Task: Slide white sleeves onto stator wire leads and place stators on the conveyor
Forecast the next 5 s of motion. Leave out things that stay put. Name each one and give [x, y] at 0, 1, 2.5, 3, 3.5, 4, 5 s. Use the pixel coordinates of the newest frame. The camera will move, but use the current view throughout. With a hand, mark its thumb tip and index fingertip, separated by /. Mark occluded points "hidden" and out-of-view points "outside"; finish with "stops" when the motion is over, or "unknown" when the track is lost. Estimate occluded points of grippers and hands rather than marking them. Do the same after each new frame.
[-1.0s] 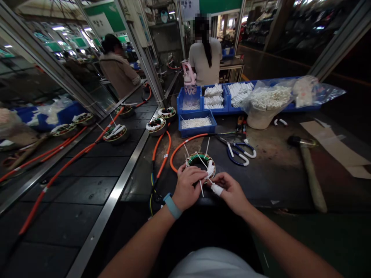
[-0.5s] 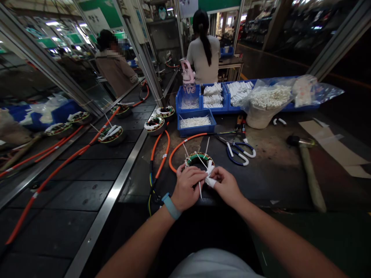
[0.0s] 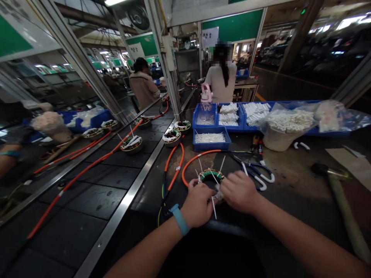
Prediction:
blue and white handled pliers: [252, 171] [252, 171] [252, 171] [249, 175] [263, 219] [245, 208] [232, 187]
left hand: [216, 202]/[219, 200] [214, 200]/[216, 202] [210, 209]/[208, 203] [210, 209]/[209, 203] [214, 202]/[213, 198] [214, 189]/[213, 190] [204, 171]/[208, 161]
right hand: [220, 195]/[224, 198] [214, 188]/[216, 190] [251, 158]/[250, 157] [255, 181]/[248, 167] [266, 216]/[250, 203] [253, 202]/[246, 200] [237, 183]/[231, 179]

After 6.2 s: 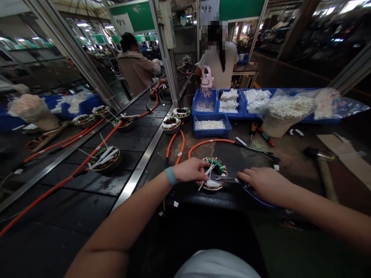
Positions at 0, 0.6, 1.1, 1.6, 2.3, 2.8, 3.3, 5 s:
stator with orange cable and white sleeves: [212, 174] [212, 174] [212, 174] [212, 174] [210, 175] [198, 185] [206, 177] [162, 138]
blue and white handled pliers: [241, 183] [234, 184] [249, 181] [242, 176] stops
bunch of white cable tie offcuts: [205, 176] [199, 172] [191, 150] hidden hidden hidden hidden hidden
left hand: [209, 180]/[215, 172] [207, 171]/[205, 174] [196, 145]/[198, 147] [209, 140]/[209, 145] [218, 187]/[216, 184] [241, 190]/[244, 182] [222, 185]/[212, 184] [165, 136]/[166, 141]
right hand: [250, 183]/[240, 179] [239, 185]/[233, 181] [249, 181]/[244, 173] [238, 153]/[231, 149] [260, 135]/[259, 131] [256, 113]/[241, 122] [232, 139]/[225, 147] [180, 234]/[184, 233]

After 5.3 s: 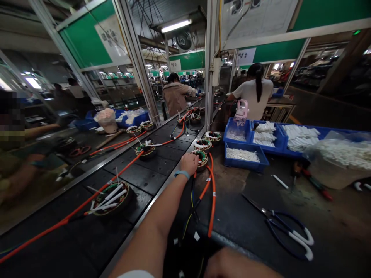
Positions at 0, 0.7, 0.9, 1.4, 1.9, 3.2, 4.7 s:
left hand: [198, 157]/[198, 162] [199, 165]/[190, 154] stops

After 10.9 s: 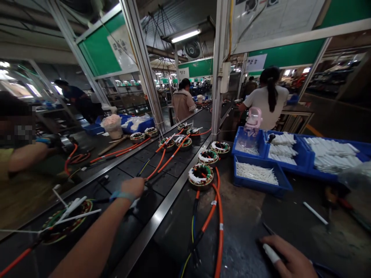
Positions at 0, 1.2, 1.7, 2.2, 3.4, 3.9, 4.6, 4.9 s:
stator with orange cable and white sleeves: hidden [188, 141] [188, 143] [190, 149] [169, 169] [235, 214] [273, 252] [269, 250]
stator with orange cable and white sleeves: [183, 142] [173, 150] [165, 156] [131, 182] [106, 210] stops
right hand: [278, 259]/[261, 245] [206, 241]/[201, 235] [213, 235]/[205, 213] [216, 236]/[205, 212] outside/[199, 261] unknown

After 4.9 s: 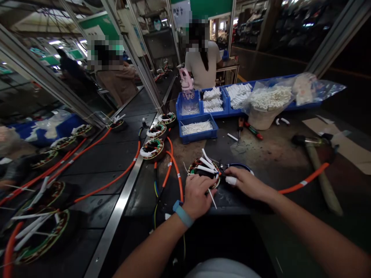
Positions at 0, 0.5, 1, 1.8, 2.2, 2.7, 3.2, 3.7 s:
white cable tie: hidden hidden hidden [279, 120] [232, 175] [231, 199] [232, 202] [222, 193]
left hand: [216, 190]/[217, 182] [216, 190]/[219, 180] [216, 187]/[219, 181] [216, 185]/[219, 181] [217, 192]/[218, 182] [215, 193]/[213, 180] [213, 190]/[213, 174] [217, 186]/[211, 184]
right hand: [229, 179]/[223, 178] [225, 180]/[221, 179] [227, 180]/[224, 180] [279, 125]/[281, 121] [258, 203]/[246, 198] [267, 233]/[253, 226] [266, 237]/[254, 230] [240, 209]/[227, 205]

